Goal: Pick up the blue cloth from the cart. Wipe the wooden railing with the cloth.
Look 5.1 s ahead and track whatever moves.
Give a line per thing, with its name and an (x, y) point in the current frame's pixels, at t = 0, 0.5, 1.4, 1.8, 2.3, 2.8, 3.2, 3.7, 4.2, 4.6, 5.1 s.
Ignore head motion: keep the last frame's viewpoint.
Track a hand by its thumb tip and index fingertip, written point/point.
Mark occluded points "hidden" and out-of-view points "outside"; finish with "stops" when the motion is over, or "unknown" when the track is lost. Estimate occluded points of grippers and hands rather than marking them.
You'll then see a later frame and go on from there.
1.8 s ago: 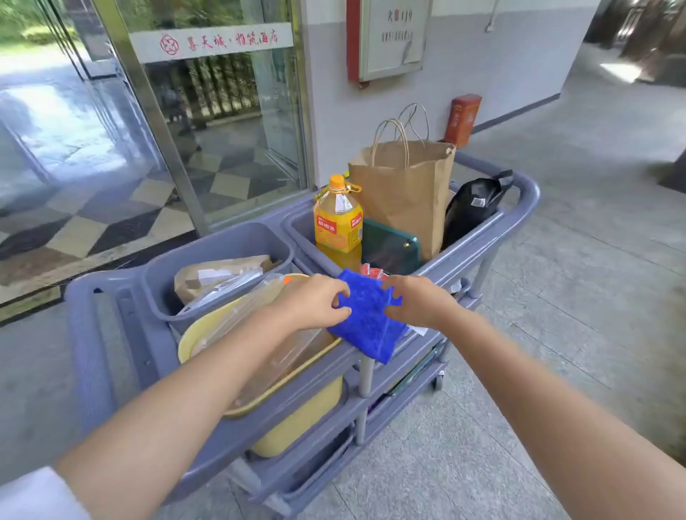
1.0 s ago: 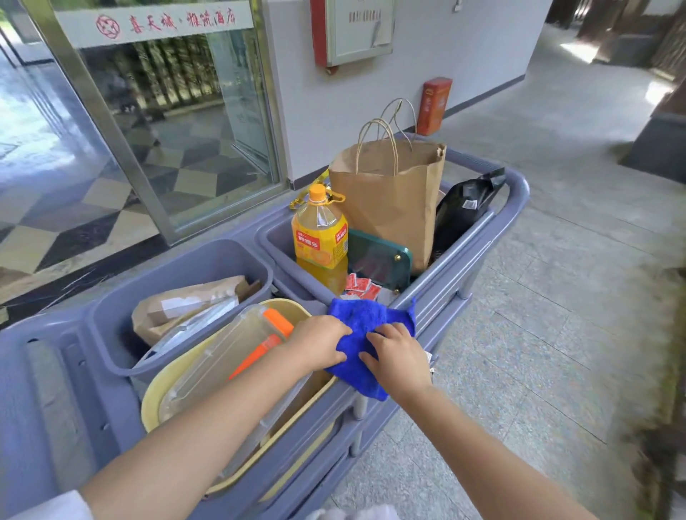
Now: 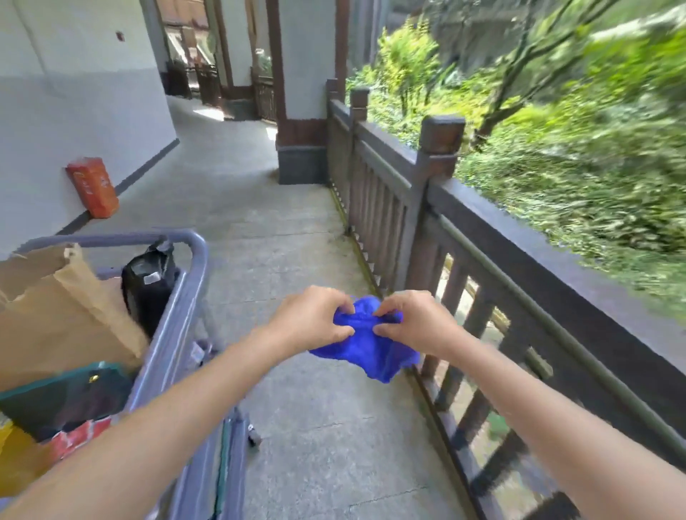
blue cloth: (367, 337) outside outside outside outside outside outside (588, 285) (557, 266) (505, 228) (513, 235)
left hand: (349, 323)/(353, 310) outside outside outside outside outside outside (618, 291)/(630, 283) (575, 274)/(591, 265) (525, 231)/(528, 223) (521, 239)/(538, 232)
right hand: (373, 326)/(373, 313) outside outside outside outside outside outside (672, 344)/outside (616, 293)/(635, 306) (549, 255)/(580, 261) (545, 249)/(568, 255)

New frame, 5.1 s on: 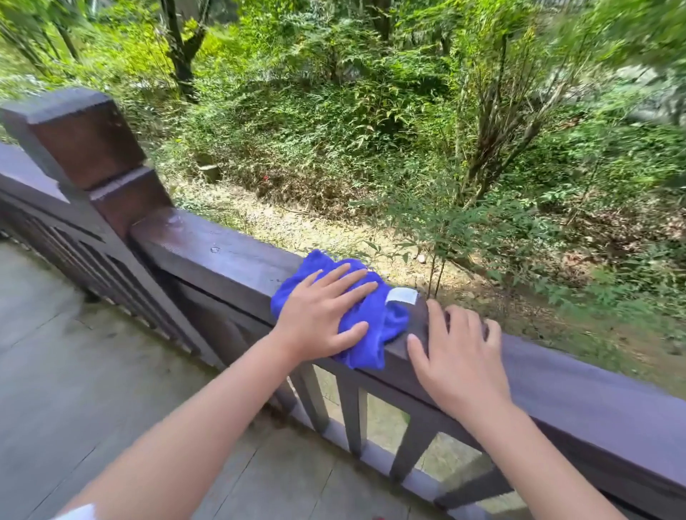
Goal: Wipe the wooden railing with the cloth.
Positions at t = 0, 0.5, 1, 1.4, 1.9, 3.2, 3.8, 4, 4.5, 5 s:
blue cloth: (341, 309) (241, 255) (224, 250) (189, 230) (207, 248) (91, 268) outside outside (13, 157) (77, 183)
left hand: (362, 321)/(372, 284) (264, 253)/(267, 230) (239, 250)/(252, 229) (193, 227)/(205, 209) (224, 239)/(214, 216) (66, 275)/(76, 253) outside outside outside/(14, 136) (61, 171)/(84, 176)
right hand: (414, 333)/(436, 306) (282, 297)/(318, 259) (262, 284)/(303, 265) (205, 251)/(251, 231) (234, 245)/(256, 224) (92, 263)/(88, 254) outside outside (20, 146)/(23, 143) (75, 179)/(97, 184)

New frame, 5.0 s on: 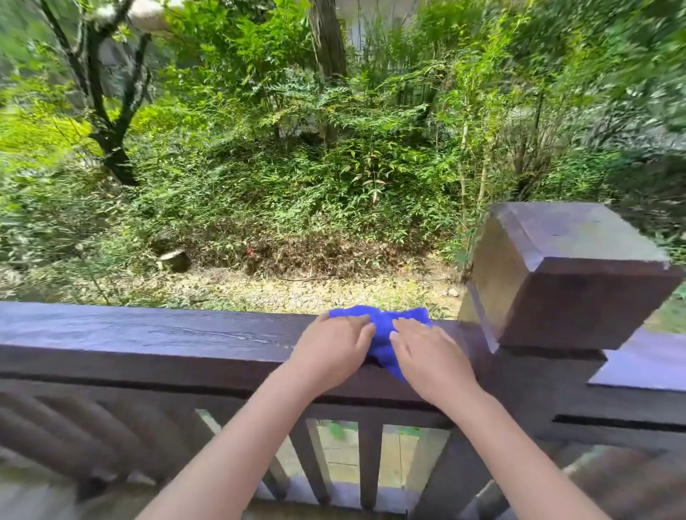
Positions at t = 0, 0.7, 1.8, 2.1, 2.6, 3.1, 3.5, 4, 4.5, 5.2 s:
blue cloth: (381, 335) (298, 337) (82, 330) (126, 332) outside (8, 325) outside outside outside outside
left hand: (368, 325)/(367, 320) (283, 328)/(286, 297) (115, 318)/(126, 308) (155, 330)/(164, 312) (9, 315)/(23, 301) (19, 326)/(46, 313) outside outside outside outside
right hand: (398, 331)/(395, 326) (301, 338)/(306, 303) (207, 333)/(231, 303) (197, 333)/(218, 308) (103, 326)/(133, 300) (54, 325)/(98, 314) outside/(30, 309) outside/(16, 309) outside outside

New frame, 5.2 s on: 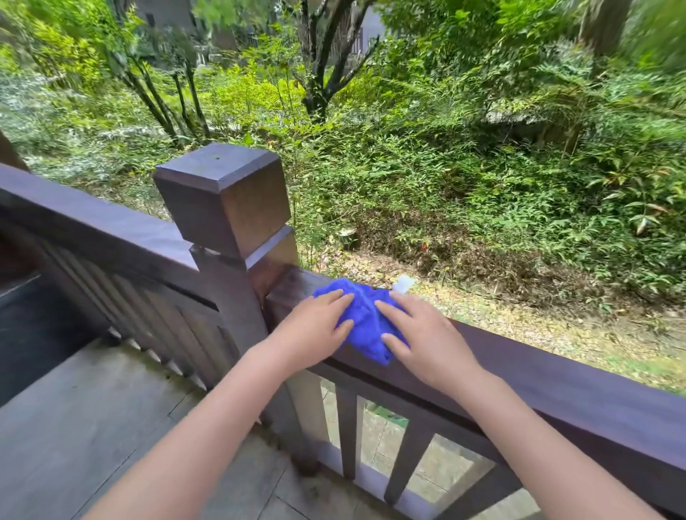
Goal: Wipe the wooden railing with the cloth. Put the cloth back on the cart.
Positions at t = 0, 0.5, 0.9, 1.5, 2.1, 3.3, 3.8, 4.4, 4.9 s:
blue cloth: (363, 316) (338, 311) (337, 340) (375, 354) outside hidden hidden hidden hidden
left hand: (348, 317)/(349, 287) (325, 310)/(333, 285) (313, 348)/(328, 324) (349, 340)/(367, 324) outside unknown
right hand: (383, 330)/(377, 294) (358, 316)/(350, 300) (357, 340)/(346, 327) (405, 350)/(396, 335) outside unknown

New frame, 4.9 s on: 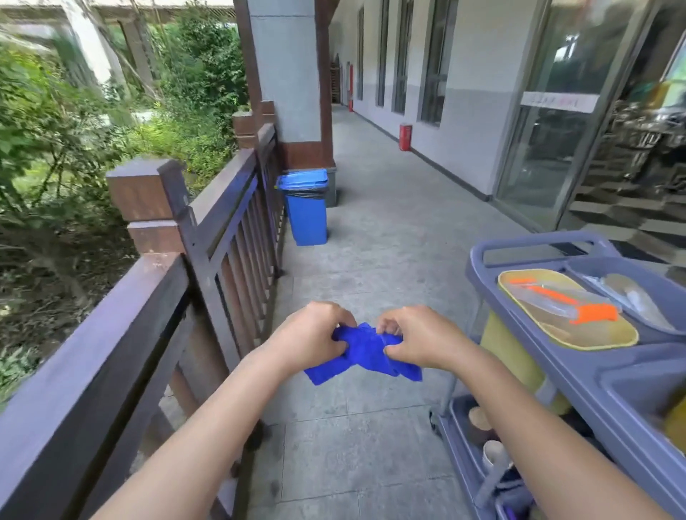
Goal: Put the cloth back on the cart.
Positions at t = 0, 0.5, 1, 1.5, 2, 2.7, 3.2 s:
blue cloth: (364, 351) (400, 259) (479, 218) (565, 243) (627, 310) (597, 351) (590, 361)
left hand: (341, 340)/(352, 328) (386, 250)/(394, 248) (468, 209)/(478, 211) (561, 231)/(577, 235) (633, 295)/(648, 304) (600, 336)/(613, 347) (583, 346)/(602, 356)
right hand: (392, 347)/(379, 337) (418, 259)/(410, 255) (493, 221)/(489, 218) (575, 247)/(580, 243) (632, 319)/(651, 320) (599, 363)/(613, 368) (587, 366)/(604, 375)

